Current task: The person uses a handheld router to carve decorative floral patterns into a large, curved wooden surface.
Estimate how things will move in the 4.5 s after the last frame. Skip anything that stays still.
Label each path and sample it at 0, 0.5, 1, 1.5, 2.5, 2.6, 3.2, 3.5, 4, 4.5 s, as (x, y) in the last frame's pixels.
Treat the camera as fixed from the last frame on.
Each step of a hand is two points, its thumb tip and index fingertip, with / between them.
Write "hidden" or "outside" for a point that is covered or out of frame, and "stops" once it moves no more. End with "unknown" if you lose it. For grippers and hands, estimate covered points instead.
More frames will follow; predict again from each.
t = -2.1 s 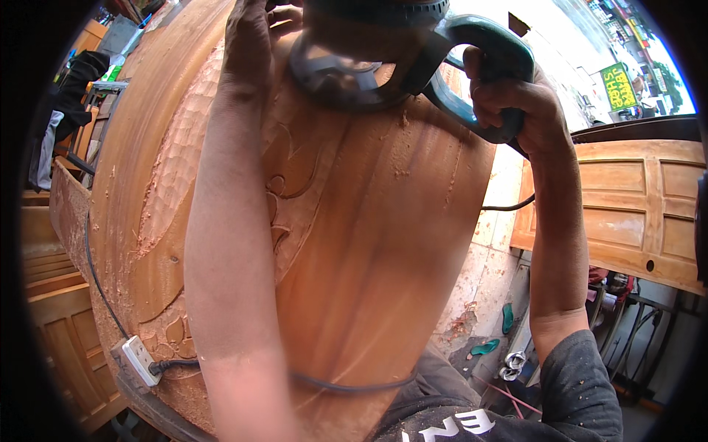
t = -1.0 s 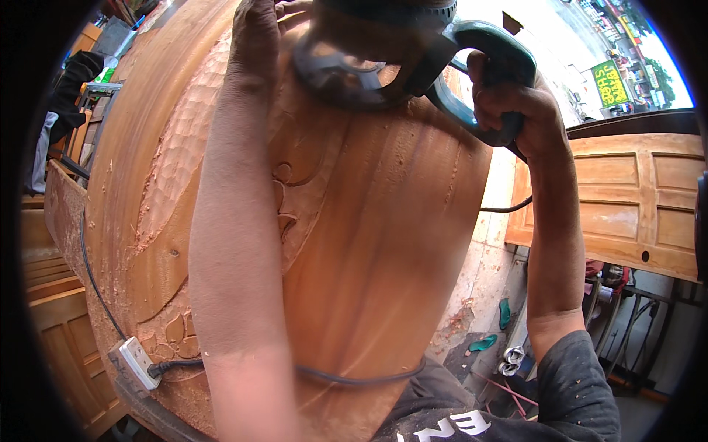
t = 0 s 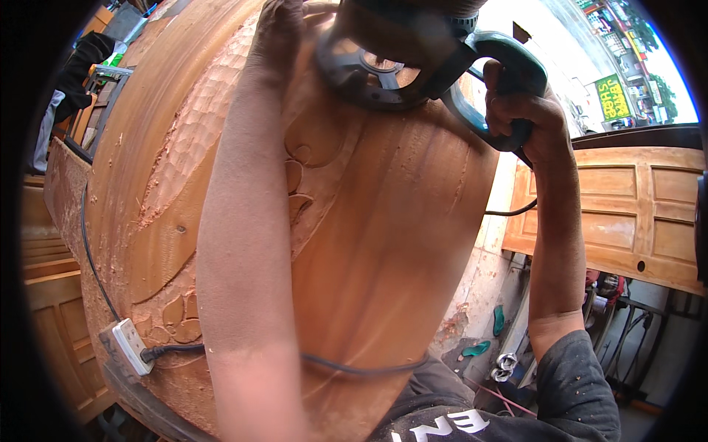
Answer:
teal handheld wood router: (415, 49) (415, 50) (414, 52) (420, 55) (415, 61) (415, 62) (415, 69) (413, 71) (415, 79) (407, 88)
right hand: (503, 102)/(486, 82) (503, 105)/(485, 83) (504, 107)/(486, 85) (504, 111)/(487, 87) (505, 127)/(489, 100) (504, 127)/(488, 101) (503, 127)/(487, 104) (505, 138)/(488, 110) stops

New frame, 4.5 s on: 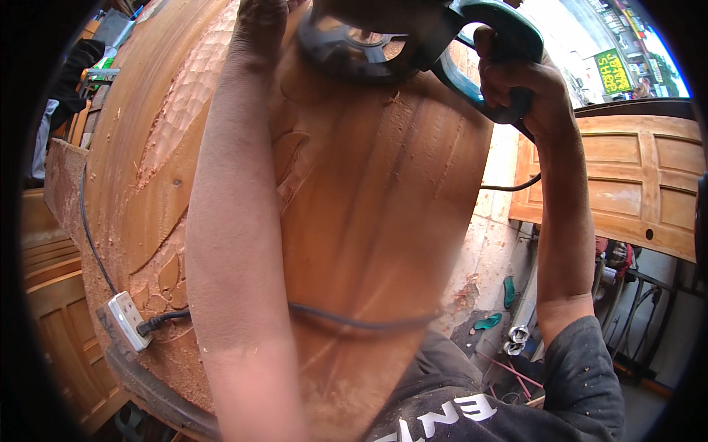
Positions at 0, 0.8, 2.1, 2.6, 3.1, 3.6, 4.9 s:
teal handheld wood router: (398, 31) (394, 35) (400, 33) (399, 38) (397, 40) (397, 48) (382, 45)
right hand: (499, 73)/(476, 50) (498, 81)/(476, 58) (498, 85)/(479, 64) (500, 94)/(481, 67) (497, 94)/(479, 72) (502, 106)/(483, 76) (490, 93)/(470, 70)

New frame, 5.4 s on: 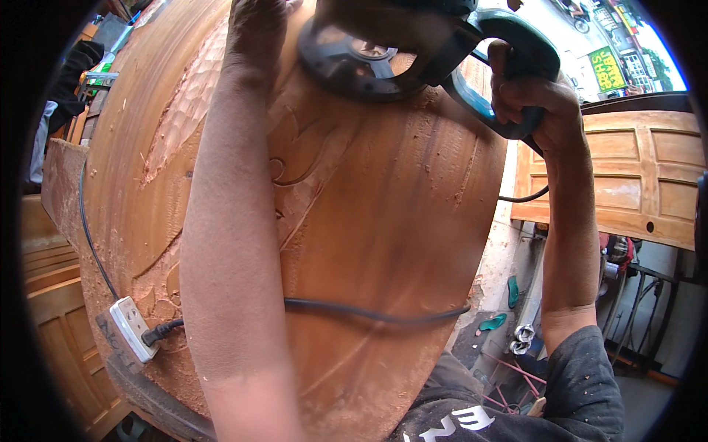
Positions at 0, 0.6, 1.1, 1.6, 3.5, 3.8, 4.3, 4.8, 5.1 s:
teal handheld wood router: (407, 40) (408, 40) (405, 37) (407, 33) (414, 26) (409, 26) (413, 26) (420, 25) (422, 25)
right hand: (513, 89)/(489, 68) (514, 89)/(491, 67) (511, 86)/(488, 61) (511, 84)/(488, 58) (515, 83)/(494, 55) (511, 84)/(490, 54) (513, 82)/(495, 55) stops

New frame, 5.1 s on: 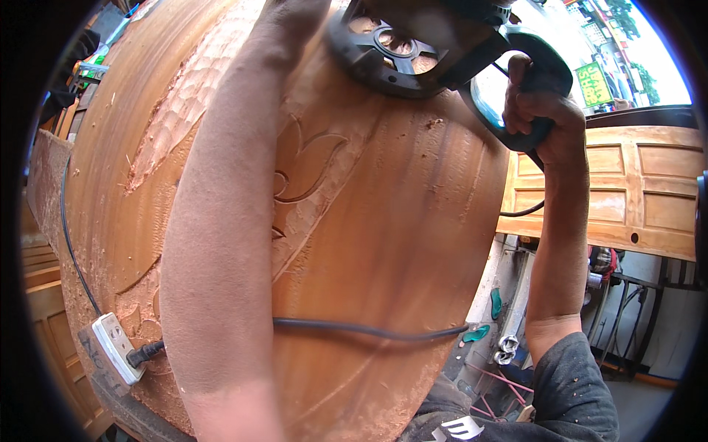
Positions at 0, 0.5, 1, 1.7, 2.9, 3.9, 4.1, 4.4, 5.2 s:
teal handheld wood router: (436, 41) (438, 38) (446, 40) (418, 74) (436, 75) (434, 66) (435, 63) (436, 62) (434, 75)
right hand: (527, 101)/(508, 77) (530, 100)/(513, 76) (525, 109)/(510, 85) (526, 114)/(504, 76) (523, 125)/(506, 102) (525, 131)/(507, 108) (526, 137)/(506, 106) (527, 138)/(508, 109) (530, 144)/(510, 115)

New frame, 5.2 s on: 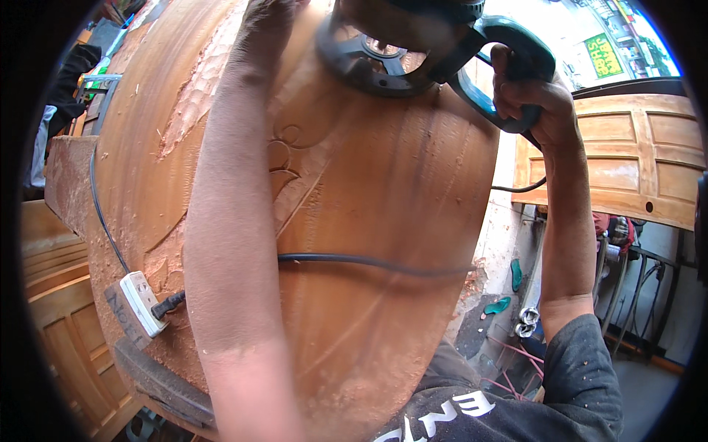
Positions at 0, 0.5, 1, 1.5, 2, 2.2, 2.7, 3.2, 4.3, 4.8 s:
teal handheld wood router: (418, 39) (421, 45) (419, 48) (418, 50) (417, 54) (418, 58) (416, 63) (411, 60) (415, 56) (416, 50)
right hand: (513, 90)/(494, 67) (513, 93)/(495, 74) (513, 101)/(496, 76) (514, 107)/(496, 81) (513, 112)/(495, 84) (513, 114)/(496, 86) (514, 115)/(495, 89) (511, 112)/(494, 87) (512, 108)/(495, 83) (511, 106)/(492, 80)

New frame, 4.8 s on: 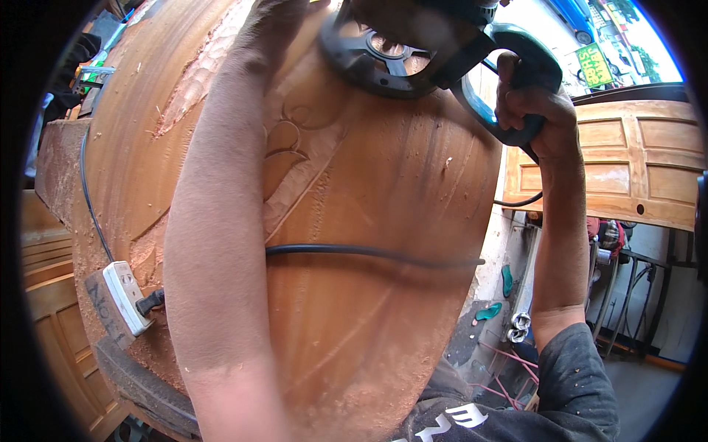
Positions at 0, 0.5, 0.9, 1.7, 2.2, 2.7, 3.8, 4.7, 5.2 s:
teal handheld wood router: (425, 41) (424, 39) (424, 38) (425, 33) (428, 29) (426, 29) (423, 46) (422, 57) (416, 63)
right hand: (516, 98)/(497, 74) (515, 95)/(497, 72) (514, 91)/(495, 67) (515, 82)/(496, 61) (516, 80)/(498, 58) (515, 85)/(499, 62) (514, 109)/(494, 82) (516, 123)/(494, 90) (515, 129)/(498, 97)

